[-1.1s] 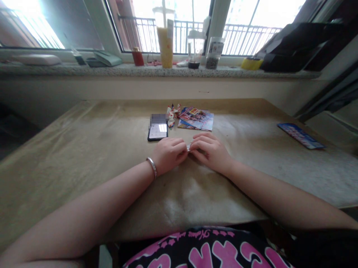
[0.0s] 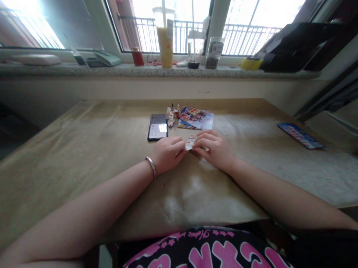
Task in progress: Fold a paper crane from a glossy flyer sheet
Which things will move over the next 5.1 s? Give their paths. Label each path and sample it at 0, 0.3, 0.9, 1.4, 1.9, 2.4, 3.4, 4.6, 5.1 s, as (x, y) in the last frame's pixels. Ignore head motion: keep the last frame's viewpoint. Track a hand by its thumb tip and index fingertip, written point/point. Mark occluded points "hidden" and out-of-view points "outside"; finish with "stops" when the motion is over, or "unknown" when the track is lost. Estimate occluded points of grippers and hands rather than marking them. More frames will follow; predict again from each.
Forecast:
left hand: (187, 149)/(182, 152) (187, 149)/(182, 153) (186, 149)/(182, 153) (182, 143)/(183, 143) (176, 140)/(181, 142) (178, 143)/(180, 149) (183, 156)/(190, 151) (187, 159)/(196, 153) (187, 159)/(196, 154)
right hand: (193, 149)/(193, 150) (194, 147)/(194, 150) (194, 150)/(194, 151) (200, 143)/(200, 145) (199, 146)/(198, 143) (199, 145)/(198, 128) (202, 146)/(201, 143) (196, 141)/(197, 141) (196, 139)/(198, 130)

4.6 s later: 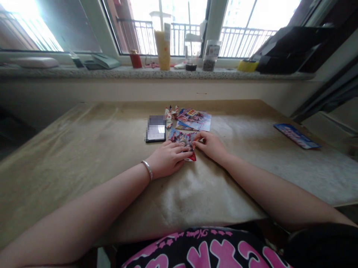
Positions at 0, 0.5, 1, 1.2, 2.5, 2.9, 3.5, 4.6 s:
left hand: (185, 160)/(193, 154) (184, 160)/(193, 155) (184, 160)/(193, 155) (184, 160)/(193, 154) (186, 163)/(183, 130) (185, 157)/(184, 129) (184, 156)/(182, 131) (183, 151)/(185, 136)
right hand: (194, 142)/(194, 142) (193, 140)/(195, 131) (191, 144)/(197, 143) (191, 145)/(196, 144) (193, 147)/(195, 148) (196, 144)/(194, 144) (193, 147)/(191, 146) (192, 144)/(190, 141)

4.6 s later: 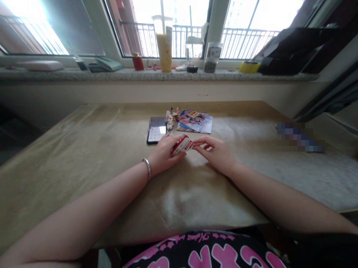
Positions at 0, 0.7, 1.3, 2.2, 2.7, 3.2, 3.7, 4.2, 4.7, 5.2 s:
glossy printed flyer sheet: (182, 145) (184, 132) (187, 134) (188, 138) (188, 140) (188, 142) (188, 143) (188, 146) stops
left hand: (184, 154)/(186, 138) (185, 135)/(183, 131) (185, 142)/(185, 140) (184, 143)/(183, 143) (183, 144)/(184, 143) (185, 145)/(185, 146) (188, 147)/(187, 149) (188, 148)/(186, 152) (185, 150)/(184, 153) (186, 149)/(182, 154)
right hand: (193, 147)/(191, 143) (193, 134)/(192, 135) (193, 142)/(191, 142) (194, 144)/(191, 145) (194, 143)/(192, 141) (194, 144)/(191, 144) (191, 147)/(190, 148) stops

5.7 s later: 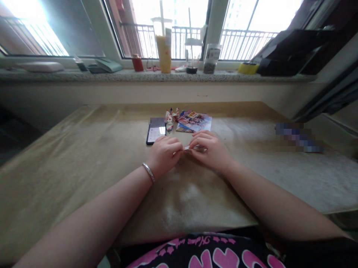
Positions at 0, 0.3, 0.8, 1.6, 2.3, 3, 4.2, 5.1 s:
glossy printed flyer sheet: (187, 149) (187, 148) (188, 147) (188, 144) (189, 137) (186, 134) (185, 146) (184, 148)
left hand: (183, 149)/(178, 154) (184, 149)/(179, 154) (181, 148)/(178, 153) (178, 144)/(175, 148) (175, 139)/(178, 137) (173, 142)/(174, 131) (180, 156)/(183, 151) (176, 161)/(182, 154)
right hand: (193, 149)/(191, 151) (195, 149)/(193, 151) (196, 148)/(194, 149) (198, 144)/(197, 142) (198, 143)/(194, 134) (199, 141)/(194, 139) (197, 158)/(191, 153) (202, 155)/(201, 154)

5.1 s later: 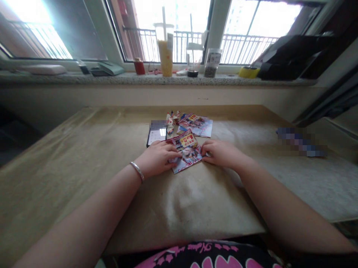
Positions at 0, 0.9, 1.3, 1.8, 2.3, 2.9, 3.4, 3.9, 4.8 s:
glossy printed flyer sheet: (185, 151) (186, 151) (185, 152) (184, 152) (184, 152) (183, 151) (184, 150) (190, 149) (193, 147)
left hand: (177, 165)/(183, 157) (180, 167)/(186, 157) (178, 166)/(183, 157) (176, 166)/(183, 158) (173, 162)/(178, 153) (176, 164)/(181, 161) (179, 168)/(185, 165) (179, 163)/(184, 158) (175, 158)/(178, 158)
right hand: (203, 159)/(203, 157) (209, 154)/(202, 144) (201, 156)/(196, 155) (198, 158)/(197, 159) (199, 159)/(197, 160) (199, 160)/(196, 163) (198, 159)/(196, 161) (194, 165)/(193, 165) (197, 161)/(204, 162)

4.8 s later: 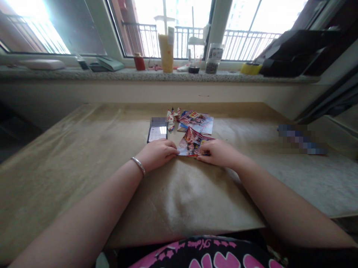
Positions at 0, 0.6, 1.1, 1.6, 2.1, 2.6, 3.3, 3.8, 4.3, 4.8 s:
glossy printed flyer sheet: (194, 144) (193, 146) (192, 145) (192, 144) (196, 146) (193, 146) (195, 144) (194, 145) (198, 149) (197, 154)
right hand: (198, 158)/(204, 159) (197, 164)/(201, 164) (196, 154)/(199, 155) (198, 152)/(198, 153) (209, 157)/(207, 160) (209, 156)/(207, 160) (211, 140)/(204, 140) (208, 140)/(204, 137) (208, 140)/(202, 135) (204, 155)/(199, 148)

